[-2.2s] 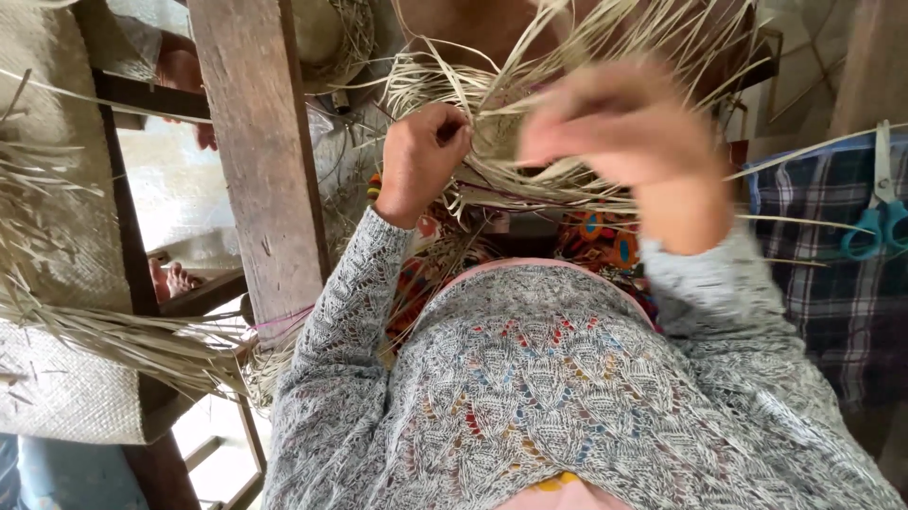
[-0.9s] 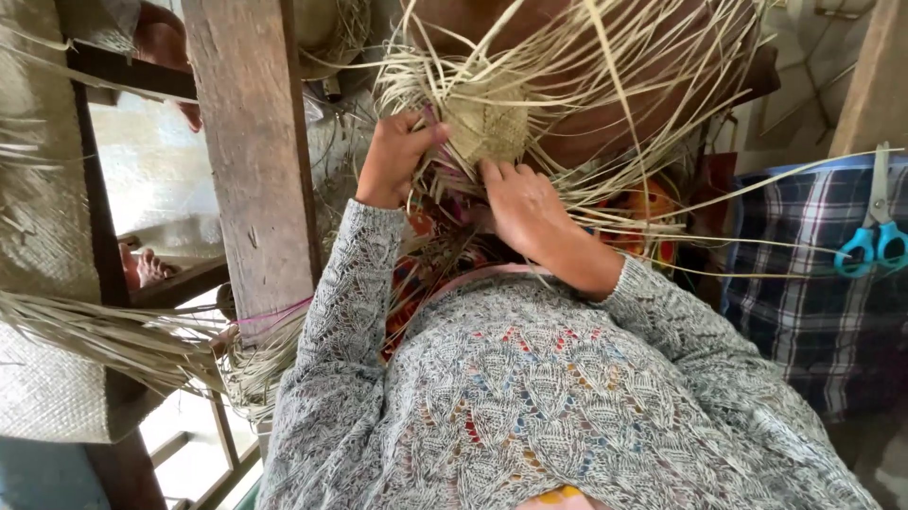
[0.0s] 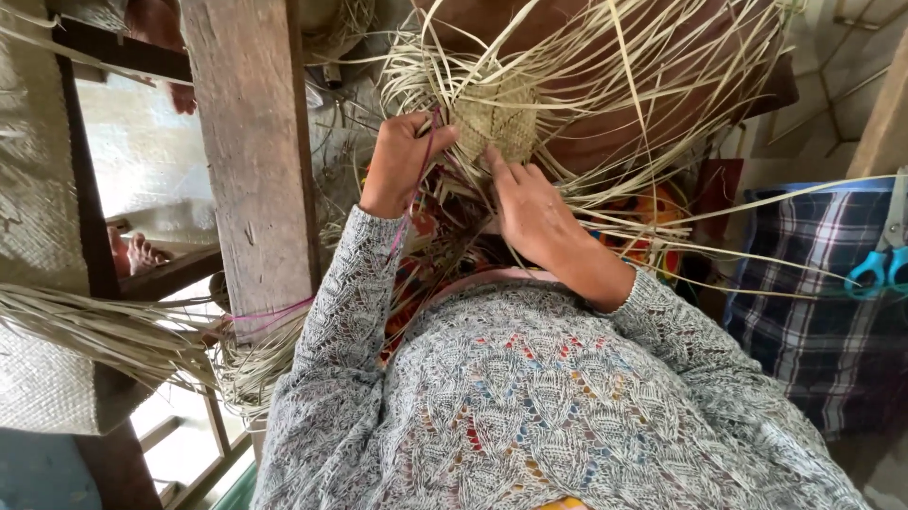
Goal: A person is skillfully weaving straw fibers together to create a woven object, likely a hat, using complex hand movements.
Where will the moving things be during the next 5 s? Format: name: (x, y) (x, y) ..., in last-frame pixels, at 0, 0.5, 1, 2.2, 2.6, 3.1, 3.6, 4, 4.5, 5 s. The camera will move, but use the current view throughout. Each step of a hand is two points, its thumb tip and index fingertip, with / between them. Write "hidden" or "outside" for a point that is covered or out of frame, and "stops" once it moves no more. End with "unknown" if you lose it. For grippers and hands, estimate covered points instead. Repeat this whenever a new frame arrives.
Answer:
partly woven straw piece with long loose fibers: (497, 118) (498, 118) (497, 111) (503, 110) (503, 119) (536, 64) (582, 115) (565, 105) (554, 125) (556, 122)
left hand: (464, 129)/(440, 153) (463, 120)/(437, 152) (467, 119)/(441, 149) (470, 123)/(474, 124) (469, 121)/(473, 127) (501, 219)/(523, 220) outside (492, 122)/(460, 71) outside/(383, 4) (516, 123)/(506, 125)
right hand: (497, 192)/(490, 154) (501, 186)/(490, 147) (509, 171)/(487, 139) (507, 166)/(480, 141) (478, 204)/(504, 168) (548, 172)/(577, 159) (595, 176)/(593, 194) (569, 175)/(560, 188) (578, 204)/(579, 207) (559, 182)/(558, 181)

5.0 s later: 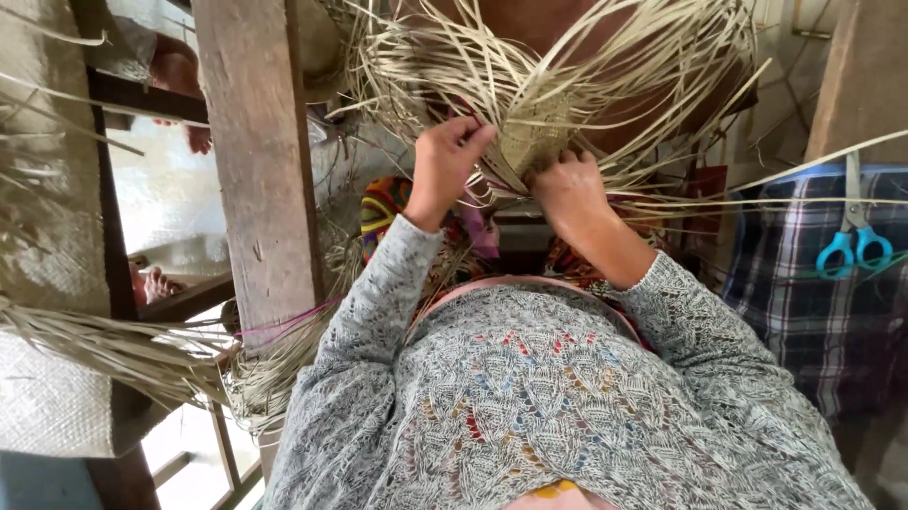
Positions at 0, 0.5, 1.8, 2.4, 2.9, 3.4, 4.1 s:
left hand: (496, 132)/(487, 135) (490, 120)/(490, 126) (507, 121)/(508, 126) (515, 129)/(509, 132) (513, 133)/(517, 131) (502, 122)/(511, 121) (510, 126)/(511, 128)
right hand: (543, 186)/(541, 186) (537, 224)/(549, 156) (525, 141)/(521, 127) (518, 133)/(517, 127) (485, 142)/(489, 153) (522, 109)/(513, 106) (560, 92)/(564, 76)

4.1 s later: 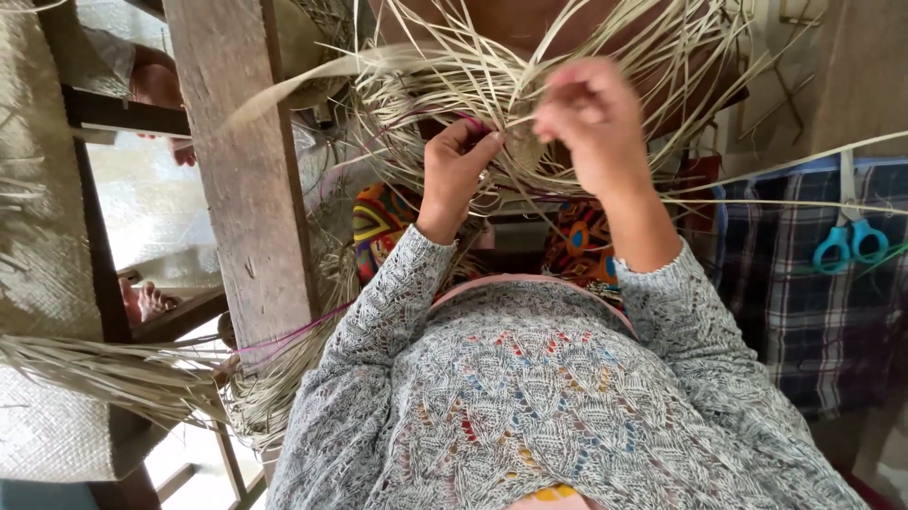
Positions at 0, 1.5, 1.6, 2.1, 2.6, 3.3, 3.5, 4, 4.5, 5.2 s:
partly woven straw piece with long loose fibers: (528, 130) (523, 124) (523, 123) (516, 125) (517, 135) (516, 138) (512, 134) (500, 124) (491, 118) (506, 102)
left hand: (501, 133)/(502, 135) (490, 115)/(490, 119) (486, 110)/(489, 115) (481, 125)/(469, 118) (486, 129)/(487, 143) (499, 147)/(485, 147) (494, 143)/(484, 140) (487, 129)/(483, 138) (460, 122)/(459, 113) (453, 105)/(457, 91)

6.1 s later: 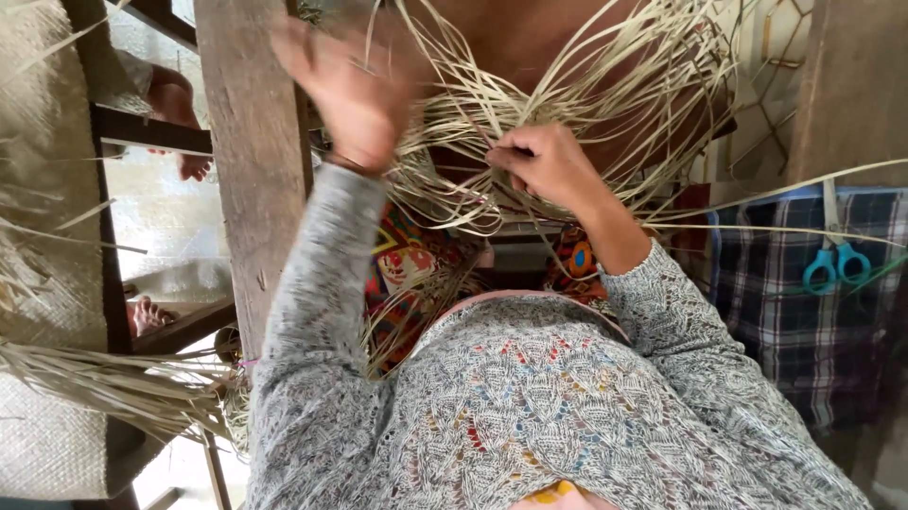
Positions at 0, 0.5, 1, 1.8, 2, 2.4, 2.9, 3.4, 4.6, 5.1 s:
partly woven straw piece with long loose fibers: (528, 135) (524, 144) (530, 149) (521, 155) stops
left hand: (275, 30)/(333, 16) (498, 155)/(479, 151) (501, 150)/(500, 150) (494, 147)/(492, 150) (500, 154)/(504, 153) (504, 161)/(500, 161) (497, 158)/(502, 154) (498, 158)/(504, 155) (507, 168)/(502, 170) (505, 159)/(507, 169)
right hand: (492, 158)/(492, 166) (528, 146)/(524, 139) (504, 177)/(503, 170) (511, 159)/(512, 159) (497, 121)/(507, 151) (386, 263)/(391, 265) (537, 126)/(526, 121) (515, 144)/(516, 144) (619, 161)/(670, 96) (525, 179)/(517, 171)

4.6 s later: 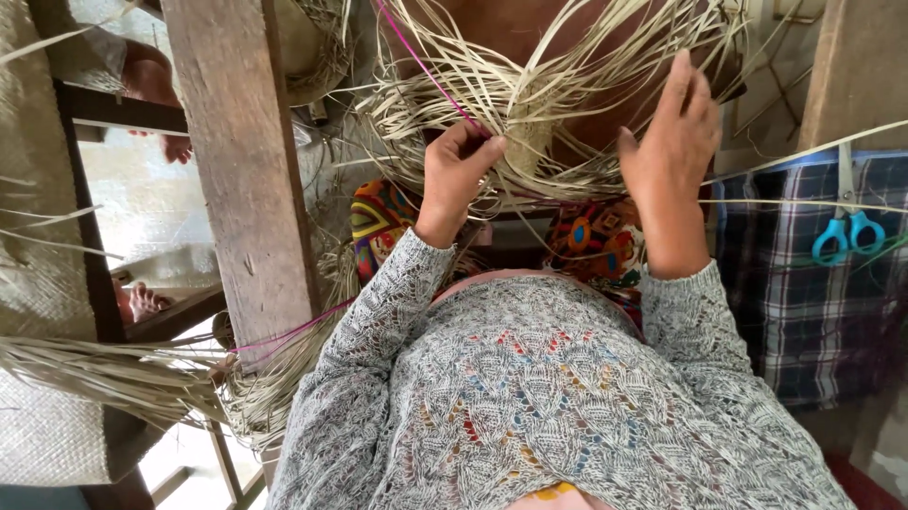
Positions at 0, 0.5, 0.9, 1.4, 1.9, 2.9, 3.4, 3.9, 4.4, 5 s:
partly woven straw piece with long loose fibers: (528, 130) (524, 127) (521, 130) (521, 136) (521, 135) (513, 136) (517, 141) (516, 142) (507, 147) (509, 146)
left hand: (503, 139)/(498, 141) (501, 129)/(503, 140) (495, 137)/(498, 148) (496, 134)/(493, 140) (496, 136)/(495, 144) (485, 141)/(486, 144) (488, 144)/(491, 146) (484, 140)/(477, 157) (466, 161)/(469, 151) (484, 145)/(470, 160)
right hand: (623, 128)/(679, 54) (522, 150)/(513, 142) (510, 155)/(512, 159) (524, 124)/(531, 134) (525, 113)/(534, 120) (500, 155)/(510, 165) (503, 143)/(502, 128) (509, 134)/(509, 126) (500, 143)/(485, 128) (500, 134)/(497, 127)

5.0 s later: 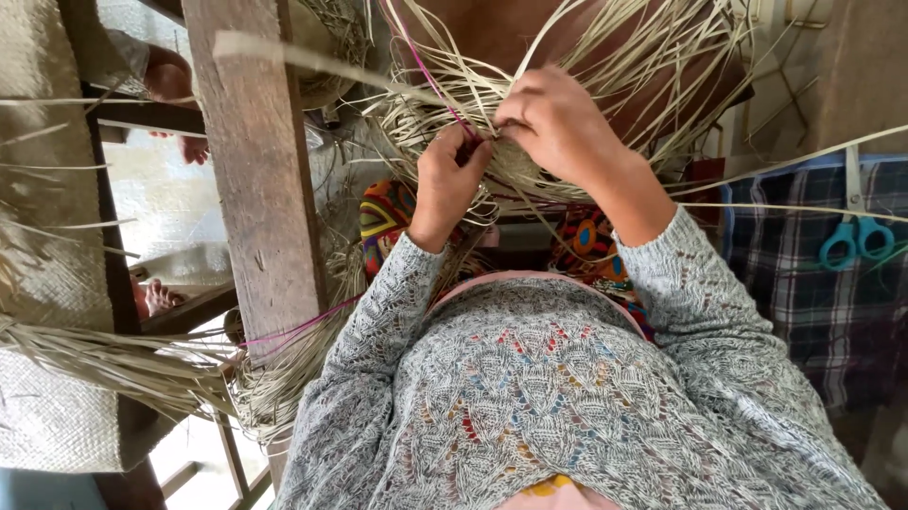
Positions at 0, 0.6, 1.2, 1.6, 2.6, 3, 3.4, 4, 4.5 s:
left hand: (489, 144)/(475, 158) (492, 142)/(490, 139) (491, 146)/(489, 146) (488, 137)/(472, 161) (484, 145)/(478, 144) (478, 146)/(468, 140) (475, 138)/(474, 143) (481, 141)/(481, 151) (477, 201)/(459, 226)
right hand: (504, 133)/(502, 126) (512, 159)/(510, 156) (515, 142)/(513, 131) (507, 184)/(513, 185) (488, 172)/(478, 160) (480, 164)/(479, 157) (474, 131)/(484, 131) (416, 221)/(417, 211) (489, 119)/(474, 109)

